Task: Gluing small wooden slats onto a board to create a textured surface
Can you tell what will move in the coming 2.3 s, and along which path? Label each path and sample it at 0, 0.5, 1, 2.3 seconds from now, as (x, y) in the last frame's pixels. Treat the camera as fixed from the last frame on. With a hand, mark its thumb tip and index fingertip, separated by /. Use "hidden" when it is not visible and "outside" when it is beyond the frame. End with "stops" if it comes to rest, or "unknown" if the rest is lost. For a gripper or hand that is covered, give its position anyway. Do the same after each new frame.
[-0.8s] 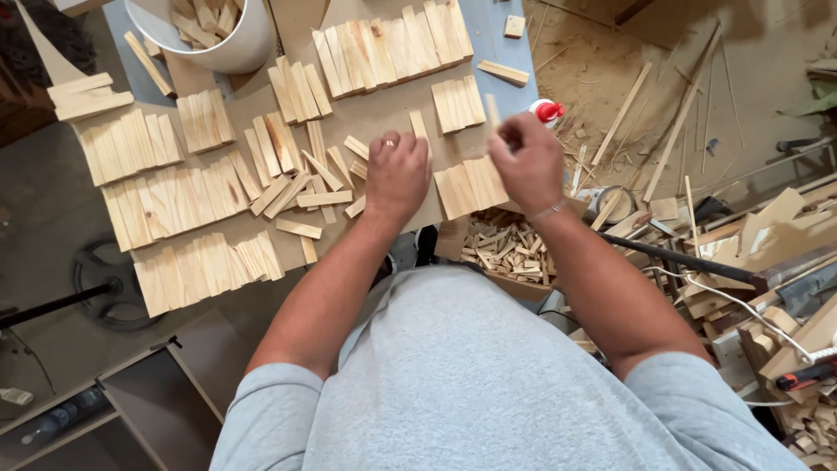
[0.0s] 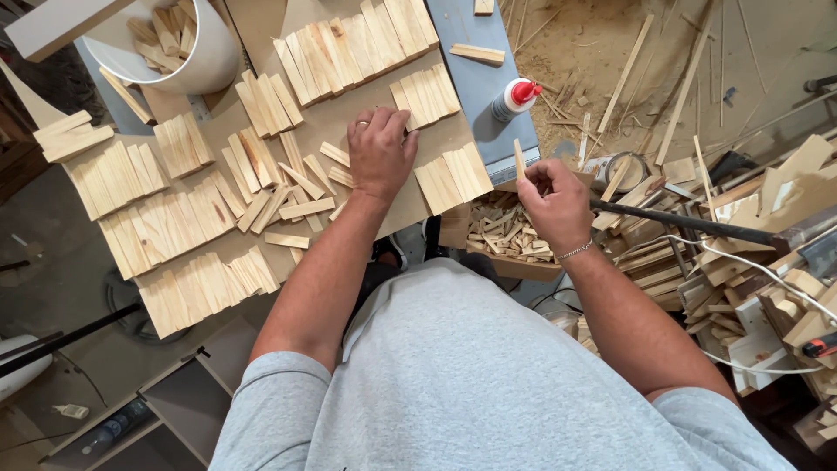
thin pale wooden slat: (519, 161) (474, 173) hidden hidden
pale wooden slat: hidden hidden (312, 261) (276, 145)
short striped wooden slat: (336, 154) (336, 154) (336, 154) (363, 186)
left hand: (415, 137)/(408, 117) (394, 218)/(384, 224) (339, 241)/(347, 237) (276, 247)/(278, 236)
right hand: (522, 181)/(528, 173) (482, 199)/(486, 174) (346, 275)/(329, 242) (372, 200)/(373, 197)

